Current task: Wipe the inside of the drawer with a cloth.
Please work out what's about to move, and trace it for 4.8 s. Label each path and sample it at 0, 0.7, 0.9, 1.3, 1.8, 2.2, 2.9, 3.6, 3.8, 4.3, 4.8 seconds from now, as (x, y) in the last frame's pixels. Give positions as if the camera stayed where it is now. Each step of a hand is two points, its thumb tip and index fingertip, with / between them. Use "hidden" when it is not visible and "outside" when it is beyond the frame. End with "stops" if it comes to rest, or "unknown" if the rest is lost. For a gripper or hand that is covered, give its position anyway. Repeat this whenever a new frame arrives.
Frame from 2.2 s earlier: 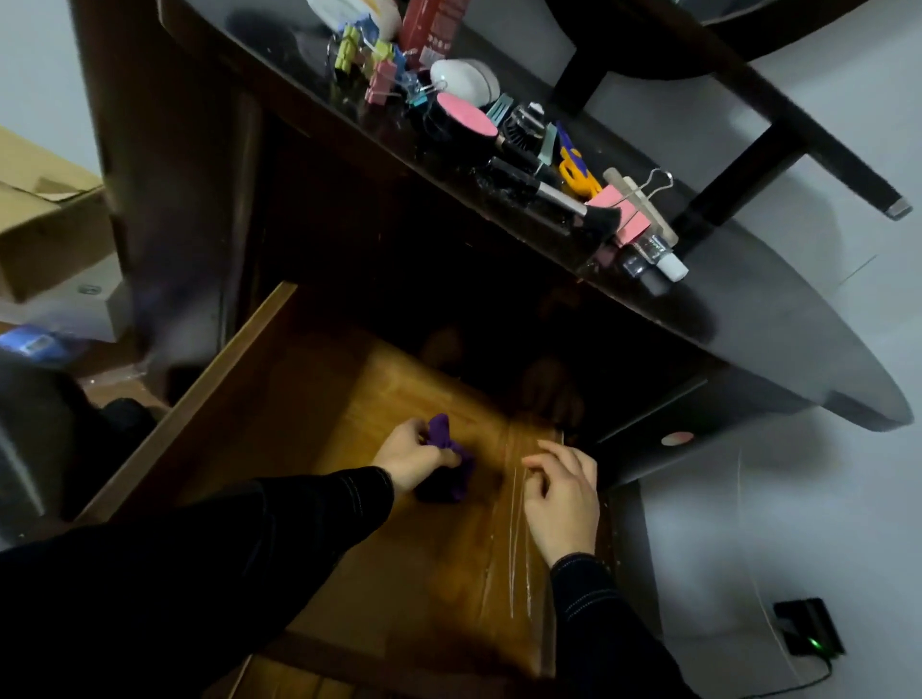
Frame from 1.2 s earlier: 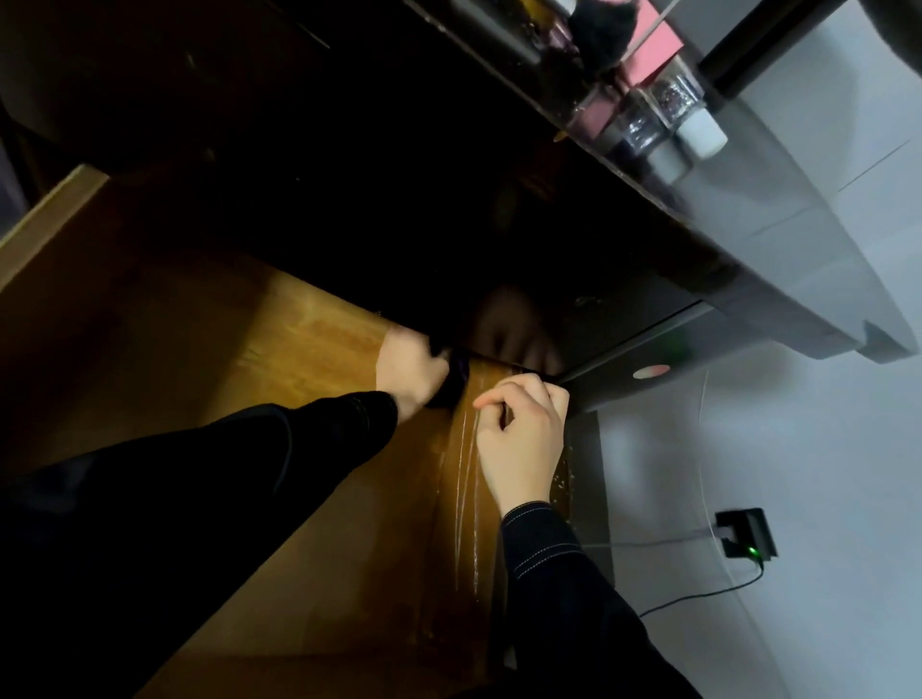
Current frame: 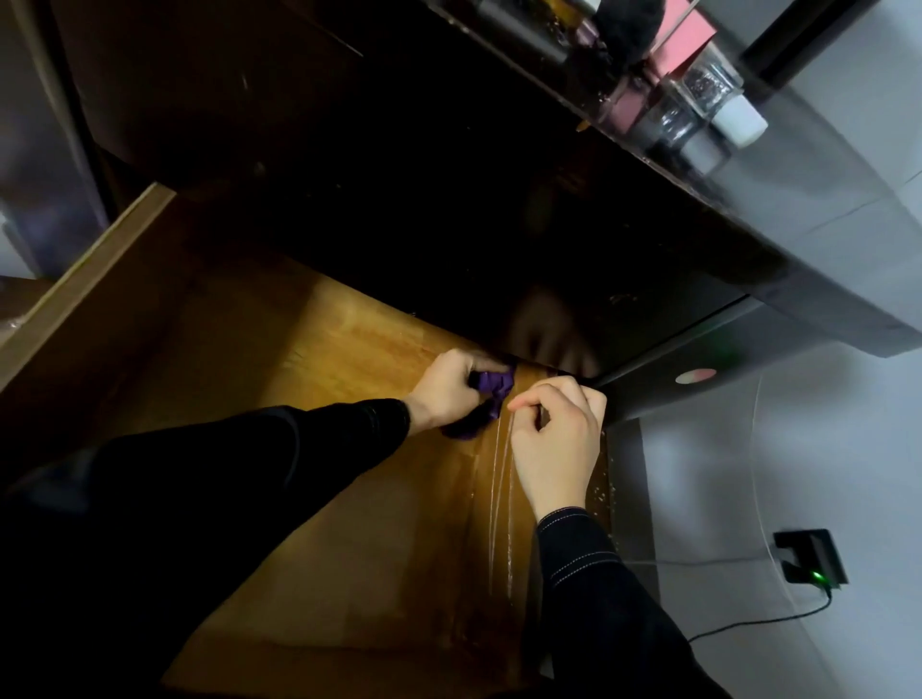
purple cloth: (486, 396) (506, 385) (511, 382) (514, 376) (515, 374) (517, 378) (526, 389) (518, 390) (493, 404) (512, 401) (518, 401)
left hand: (470, 394)/(498, 381) (488, 346)/(484, 352) (501, 361)/(489, 350) (510, 371)/(508, 371) (511, 364)/(507, 354) (513, 370)/(513, 364) (532, 382)/(529, 378) (529, 394)/(530, 381) (496, 417)/(503, 390) (506, 415)/(517, 396) (514, 421)/(521, 398)
right hand: (529, 407)/(509, 410) (540, 407)/(524, 407) (538, 404)/(523, 402) (536, 402)/(531, 399) (536, 401)/(543, 395) (560, 404)/(562, 391) (565, 406)/(564, 390) (563, 404)/(563, 391) (563, 405)/(564, 390) (568, 409)/(563, 390) (564, 414)/(563, 391)

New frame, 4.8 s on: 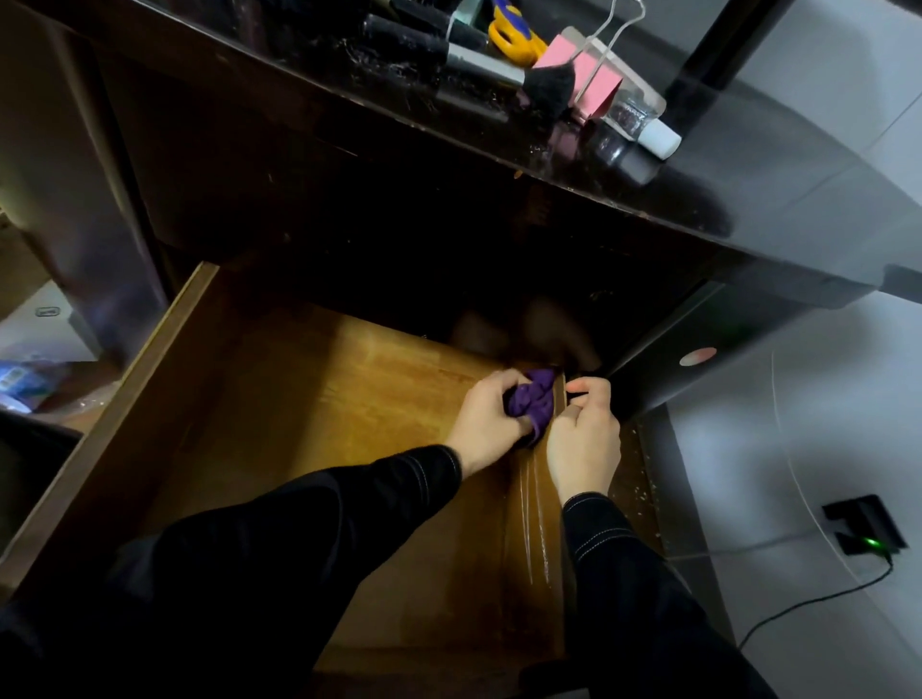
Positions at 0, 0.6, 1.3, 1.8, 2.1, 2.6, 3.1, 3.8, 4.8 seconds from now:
purple cloth: (532, 402) (513, 430) (516, 446) (510, 458) (501, 397) (497, 493) (505, 503) (504, 505) (527, 522)
left hand: (531, 421)/(534, 399) (513, 447)/(520, 427) (514, 468)/(524, 450) (501, 463)/(517, 447) (497, 381)/(501, 364) (487, 487)/(501, 468) (502, 494)/(511, 479) (505, 496)/(511, 480) (526, 533)/(532, 499)
right hand: (576, 408)/(571, 387) (572, 417)/(562, 392) (576, 429)/(562, 404) (576, 429)/(562, 404) (577, 430)/(564, 403) (578, 432)/(565, 406) (579, 429)/(566, 405) (580, 433)/(564, 411) (580, 462)/(560, 443)

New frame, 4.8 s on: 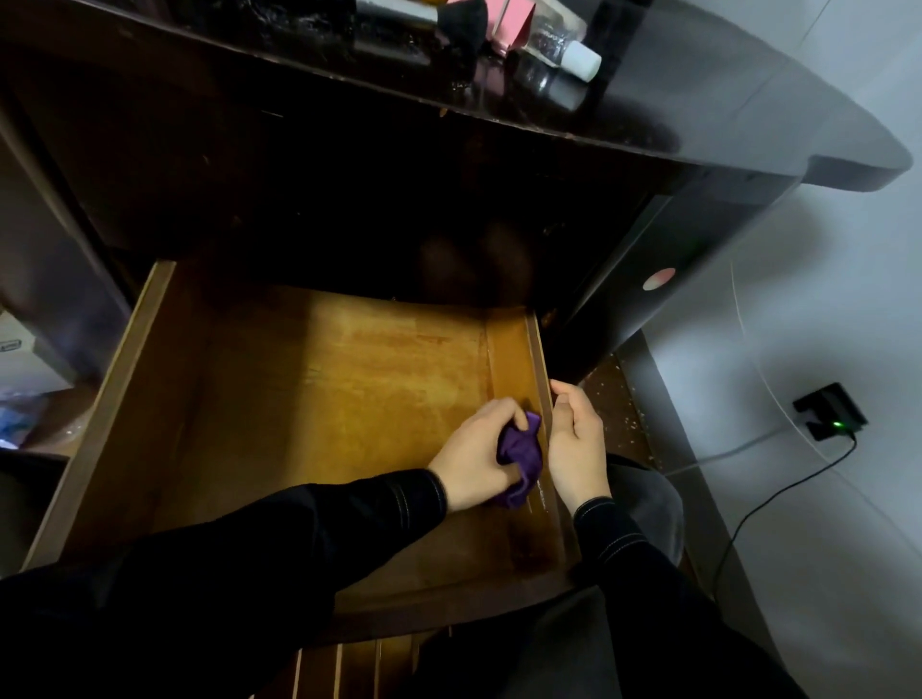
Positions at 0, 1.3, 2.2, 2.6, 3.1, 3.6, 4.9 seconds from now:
purple cloth: (520, 457) (515, 485) (526, 540) (492, 440) (507, 507) (490, 399) (532, 533)
left hand: (521, 467)/(522, 435) (513, 504)/(513, 468) (517, 560)/(540, 540) (479, 451)/(503, 438) (497, 534)/(506, 516) (484, 418)/(494, 406) (541, 549)/(542, 535)

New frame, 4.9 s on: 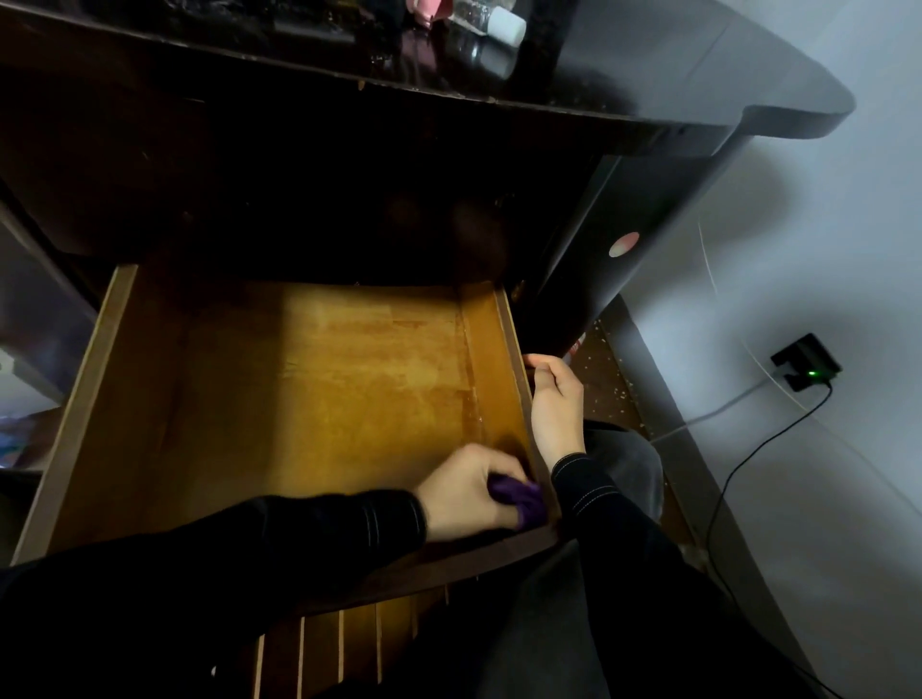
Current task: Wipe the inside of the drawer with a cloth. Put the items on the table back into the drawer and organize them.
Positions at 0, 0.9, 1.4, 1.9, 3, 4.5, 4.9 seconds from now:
purple cloth: (517, 500) (458, 405) (481, 297) outside (654, 30) stops
left hand: (523, 513)/(524, 499) (467, 392)/(473, 385) (482, 275)/(456, 213) (448, 51)/(435, 77) outside outside outside
right hand: (544, 366)/(524, 354) (539, 358)/(528, 344) (499, 288)/(502, 229) outside outside outside outside

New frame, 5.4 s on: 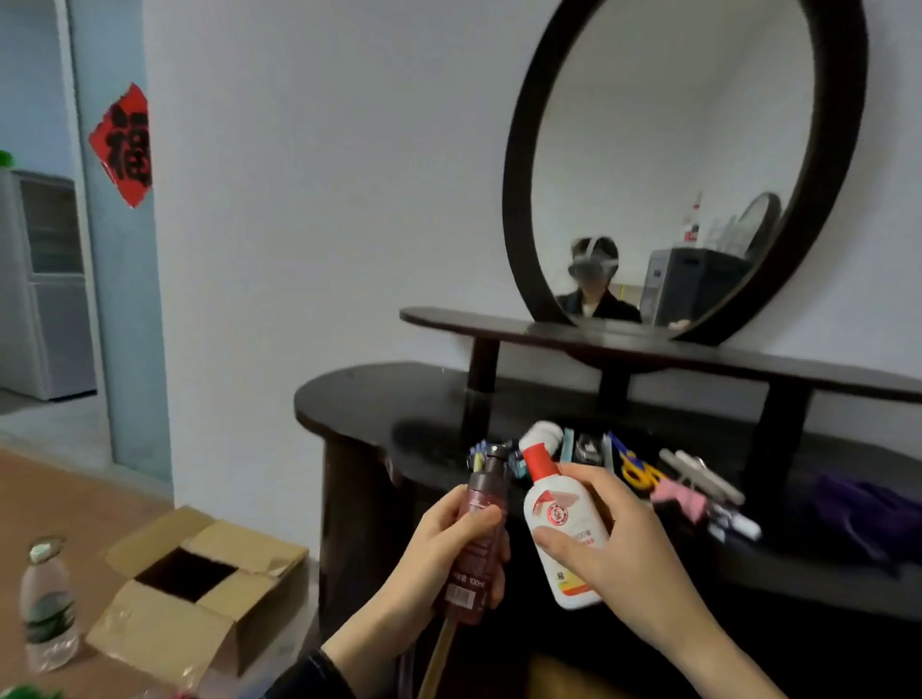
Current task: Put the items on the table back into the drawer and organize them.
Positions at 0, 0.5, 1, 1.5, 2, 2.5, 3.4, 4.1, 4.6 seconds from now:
dark red spray bottle: (475, 545) outside outside outside outside outside stops
white lotion bottle with red cap: (563, 533) outside outside outside outside outside outside outside outside
left hand: (505, 512)/(503, 514) outside/(508, 666) outside outside outside outside/(456, 697) outside stops
right hand: (533, 541)/(548, 478) outside outside outside outside outside outside outside outside

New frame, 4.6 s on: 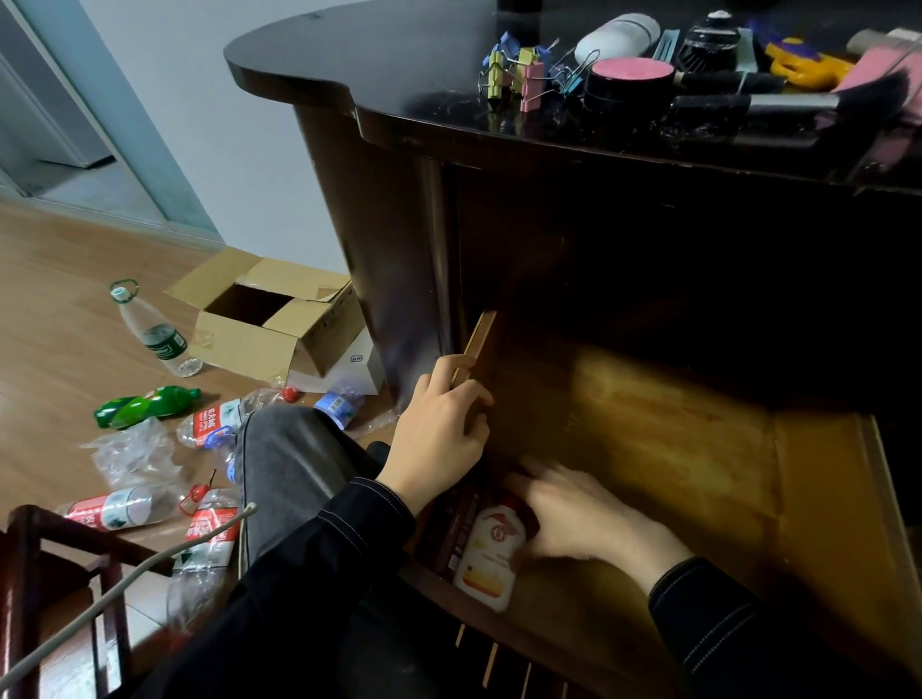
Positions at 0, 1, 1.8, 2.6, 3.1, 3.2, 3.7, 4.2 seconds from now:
small white rounded bottle: (617, 39) (617, 39) (622, 45) outside (591, 409) (580, 442) (579, 515) (548, 550)
left hand: (479, 417)/(489, 404) (514, 305)/(529, 278) (646, 25)/outside outside (584, 398)/(572, 316) (583, 425)/(573, 351) (526, 515)/(537, 480) (516, 524)/(529, 487)
right hand: (509, 560)/(494, 474) (621, 308)/(602, 281) outside outside (609, 429)/(613, 370) (580, 447)/(599, 401) (575, 512)/(588, 473) (544, 548)/(569, 500)

